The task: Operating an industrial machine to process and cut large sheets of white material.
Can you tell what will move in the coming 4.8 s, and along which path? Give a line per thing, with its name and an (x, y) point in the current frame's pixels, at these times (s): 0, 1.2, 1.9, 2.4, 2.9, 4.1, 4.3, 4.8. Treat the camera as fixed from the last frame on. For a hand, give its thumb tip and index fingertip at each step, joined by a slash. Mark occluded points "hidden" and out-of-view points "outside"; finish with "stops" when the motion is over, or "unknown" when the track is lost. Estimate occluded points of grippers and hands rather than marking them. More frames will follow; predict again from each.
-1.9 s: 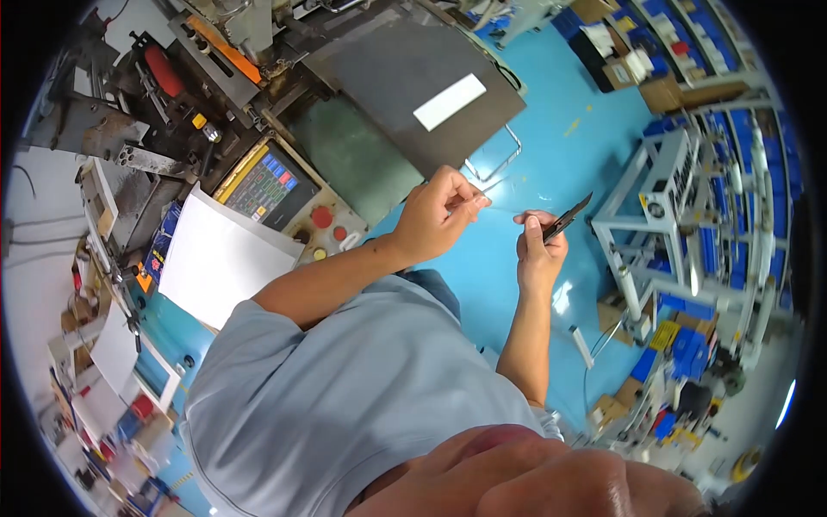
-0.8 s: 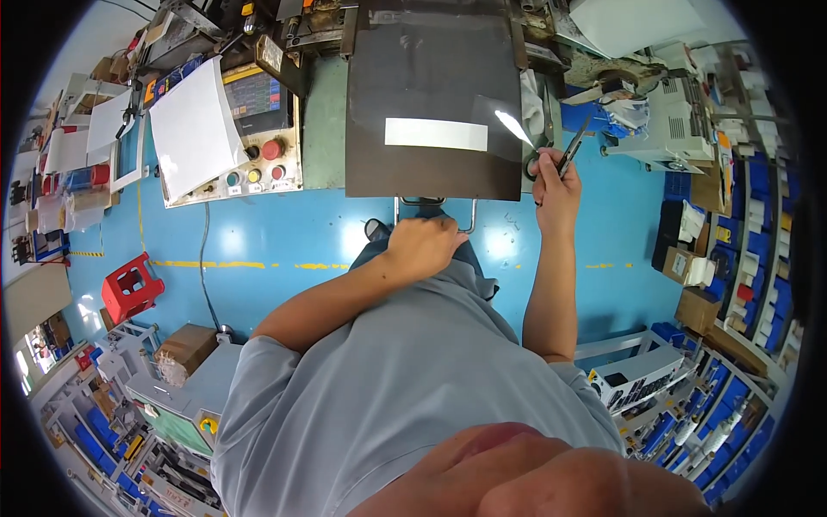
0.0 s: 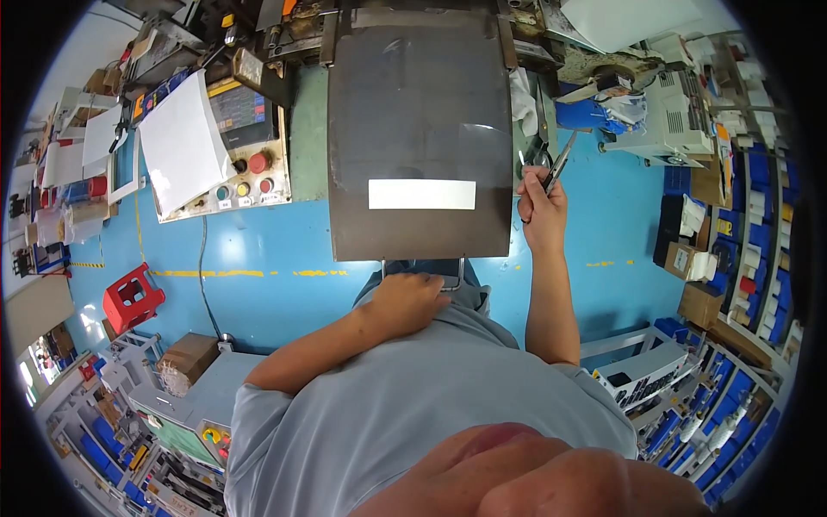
black utility knife: (560, 163) (541, 165) (458, 232) (465, 230) (416, 236) (458, 235) (474, 236) (520, 237)
dark sliding metal plate with handle: (420, 145) (420, 168) stops
clear plastic sheet with white strip: (421, 129) (421, 156) stops
clear tape strip: (519, 153) (465, 165) (414, 238) stops
left hand: (446, 304)/(431, 295) (424, 156)/(417, 137) (387, 238)/(376, 213) (372, 242)/(363, 223) (380, 246)/(376, 223) stops
right hand: (531, 174)/(527, 170) (511, 180)/(506, 176) (457, 245)/(476, 251) (462, 241)/(467, 223) (446, 244)/(424, 229) (502, 243)/(464, 226) (519, 245)/(481, 226) (541, 246)/(528, 231)

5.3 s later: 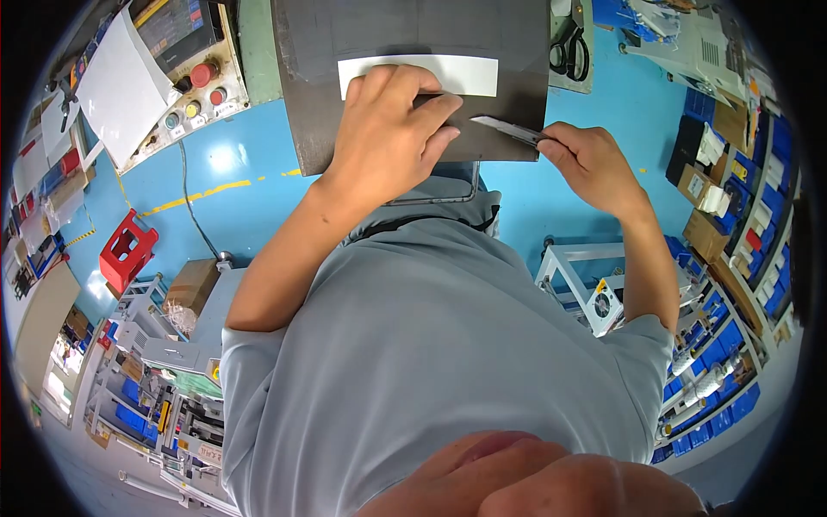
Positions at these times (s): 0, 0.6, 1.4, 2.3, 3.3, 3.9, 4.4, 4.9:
black utility knife: (522, 133) (503, 187) (466, 169) outside outside outside outside outside
clear plastic sheet with white strip: (416, 39) (416, 39) (416, 39) (416, 9) outside outside outside outside
narrow clear tape piece: hidden (458, 128) (253, 31) outside outside outside outside outside
left hand: (444, 133)/(455, 105) (445, 129)/(451, 124) (226, 32)/(217, 14) outside unknown
right hand: (541, 144)/(550, 150) (498, 194)/(507, 172) (473, 179)/(481, 161) outside outside outside outside outside

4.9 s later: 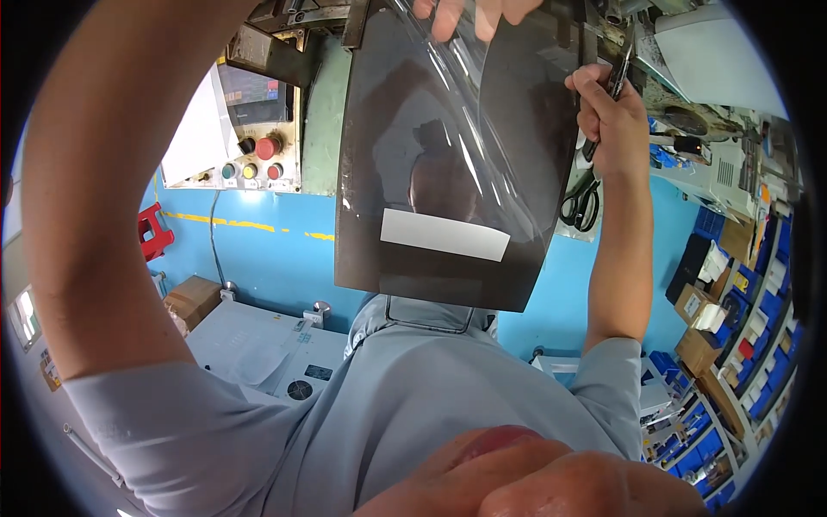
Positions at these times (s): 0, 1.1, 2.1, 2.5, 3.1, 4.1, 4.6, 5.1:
black utility knife: (615, 83) (615, 169) (555, 77) (462, 56) (521, 32) (526, 53) stops
clear plastic sheet with white strip: (450, 129) (470, 171) (347, 187) (353, 178) (352, 186) (362, 171) (364, 163) (368, 158)
narrow clear tape piece: (566, 72) (581, 160) (504, 77) (406, 51) (453, 51) (432, 53) (436, 52) (443, 52)
left hand: (494, 16)/(472, 29) (512, 221)/(508, 218) (201, 180)/(225, 169) (323, 268)/(355, 183) (359, 161)/(365, 121) (375, 148)/(363, 103) (372, 112)/(366, 67) (384, 97)/(382, 57)
right hand: (580, 72)/(579, 72) (594, 162)/(584, 163) (523, 80)/(513, 83) (435, 53)/(429, 59) (490, 49)/(488, 46) (491, 54)/(487, 55) stops

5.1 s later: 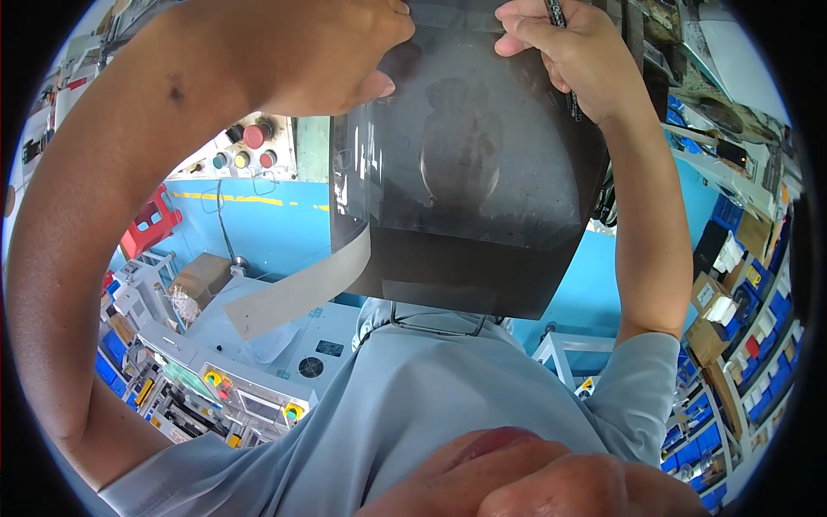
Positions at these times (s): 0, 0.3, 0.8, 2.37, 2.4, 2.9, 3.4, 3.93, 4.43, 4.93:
black utility knife: (558, 21) (559, 20) (567, 25) (582, 67) (584, 70) (543, 79) (499, 57) (509, 50) (579, 55) (597, 80)
clear plastic sheet with white strip: (362, 155) (369, 152) (380, 148) (379, 146) (378, 146) (376, 150) (374, 152) (376, 152) (385, 154) (369, 193)
narrow clear tape piece: (455, 18) (469, 22) (503, 24) hidden hidden (475, 19) (475, 19) (478, 16) (518, 23) (493, 65)
left hand: (379, 78)/(375, 26) (399, 82)/(406, 32) (435, 50)/(445, 28) outside/(472, 1) outside outside outside outside outside (423, 74)/(408, 13)
right hand: (513, 21)/(506, 21) (513, 19)/(510, 21) (520, 24)/(520, 20) (552, 12)/(536, 11) (557, 23)/(540, 10) (555, 105)/(550, 70) (528, 96)/(520, 49) (540, 95)/(539, 53) (529, 52)/(548, 25) (541, 88)/(532, 79)

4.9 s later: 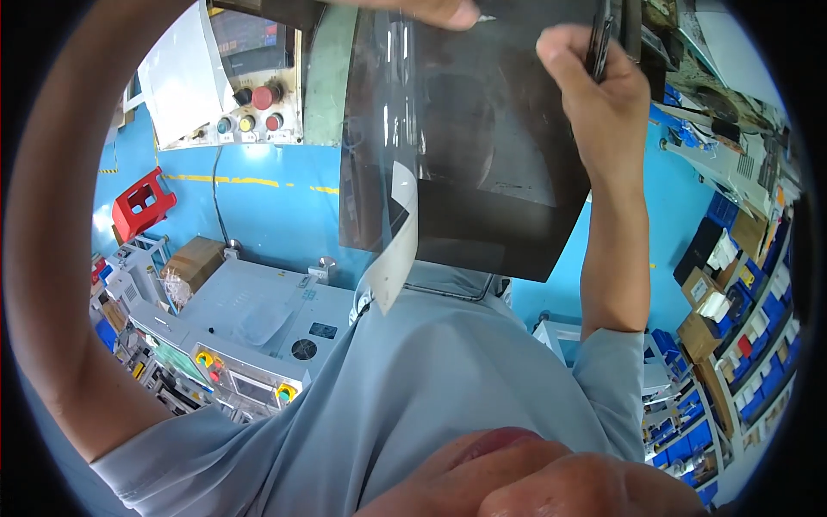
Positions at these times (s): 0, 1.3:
black utility knife: (600, 45) (523, 71)
narrow clear tape piece: (507, 26) (438, 97)
right hand: (549, 50)/(540, 42) (475, 95)/(488, 84)

